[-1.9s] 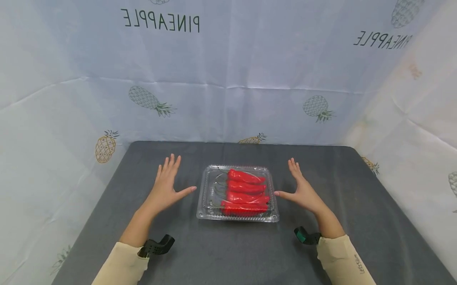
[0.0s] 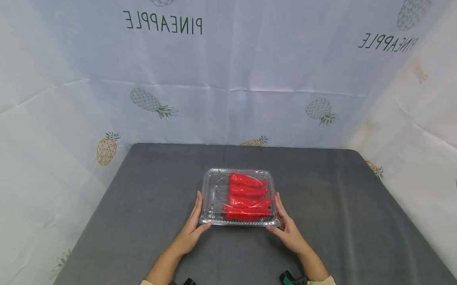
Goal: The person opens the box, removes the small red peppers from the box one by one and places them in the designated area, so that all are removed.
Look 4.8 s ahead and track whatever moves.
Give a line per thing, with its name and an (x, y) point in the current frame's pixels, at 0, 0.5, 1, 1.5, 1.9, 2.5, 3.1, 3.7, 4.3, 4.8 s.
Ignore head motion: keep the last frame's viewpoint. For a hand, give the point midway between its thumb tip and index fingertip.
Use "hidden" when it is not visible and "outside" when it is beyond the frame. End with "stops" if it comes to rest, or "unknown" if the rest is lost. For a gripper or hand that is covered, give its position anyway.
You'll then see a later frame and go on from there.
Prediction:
clear plastic clamshell box: (239, 198) (239, 198) (240, 198) (239, 198) (239, 197) (239, 197) (239, 197) (239, 195) (241, 193) (239, 183)
left hand: (205, 211) (203, 210) (203, 213) (203, 212) (203, 212) (203, 213) (204, 213) (202, 211) (202, 182) (206, 168)
right hand: (271, 213) (272, 214) (273, 214) (272, 214) (272, 213) (273, 213) (274, 212) (275, 211) (277, 190) (270, 170)

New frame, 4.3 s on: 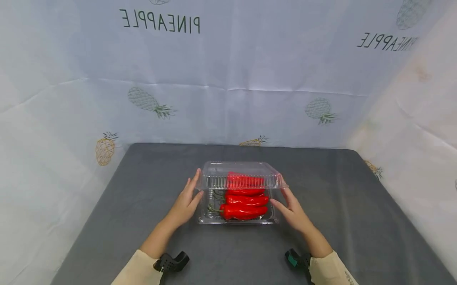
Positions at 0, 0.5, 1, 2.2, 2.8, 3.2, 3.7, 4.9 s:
clear plastic clamshell box: (239, 193) (238, 183) (237, 186) stops
left hand: (200, 182) (204, 168) (205, 167) (202, 198) stops
right hand: (276, 190) (268, 170) (264, 167) (262, 168) (251, 174) (241, 179) (239, 180) (235, 180)

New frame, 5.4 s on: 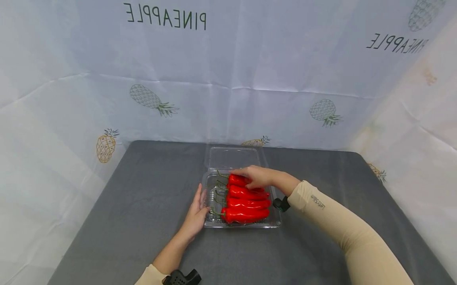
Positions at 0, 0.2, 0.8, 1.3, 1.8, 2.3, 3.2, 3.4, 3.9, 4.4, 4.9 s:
small red pepper: (243, 181) (243, 182) (243, 181) (243, 178) (243, 177) (246, 173) (261, 171) (266, 167) (275, 162) (281, 157) (281, 161)
right hand: (238, 181) (236, 183) (235, 183) (236, 177) (237, 178) (238, 175) (260, 166) (266, 163) (277, 156) (283, 151) (284, 155)

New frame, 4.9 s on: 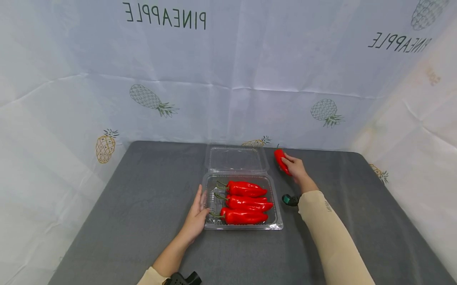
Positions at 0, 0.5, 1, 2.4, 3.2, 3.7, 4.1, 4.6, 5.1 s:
right hand: (284, 156) (281, 156) (281, 158) (278, 159) (272, 156) (258, 167) (249, 181) (240, 190) (239, 191)

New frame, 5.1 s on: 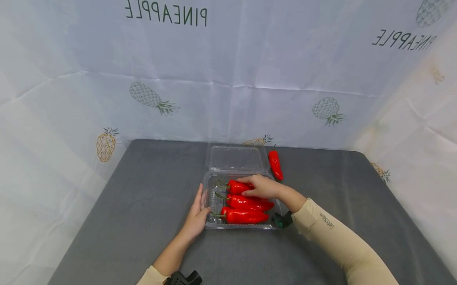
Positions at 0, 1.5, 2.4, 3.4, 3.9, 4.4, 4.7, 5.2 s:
small red pepper: (244, 188) (256, 178) (278, 168) (292, 161) (291, 160) (290, 161) stops
right hand: (239, 191) (250, 177) (273, 162) (296, 154) (296, 153) (294, 156) stops

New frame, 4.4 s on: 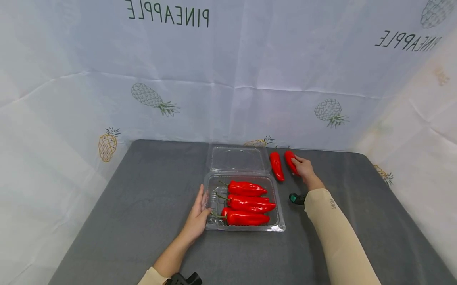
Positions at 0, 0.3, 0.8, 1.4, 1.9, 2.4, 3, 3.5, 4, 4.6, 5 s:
right hand: (296, 157) (295, 158) (295, 159) (297, 160) (297, 157) (287, 157) (266, 169) (251, 185) (243, 203) (240, 206) (240, 207)

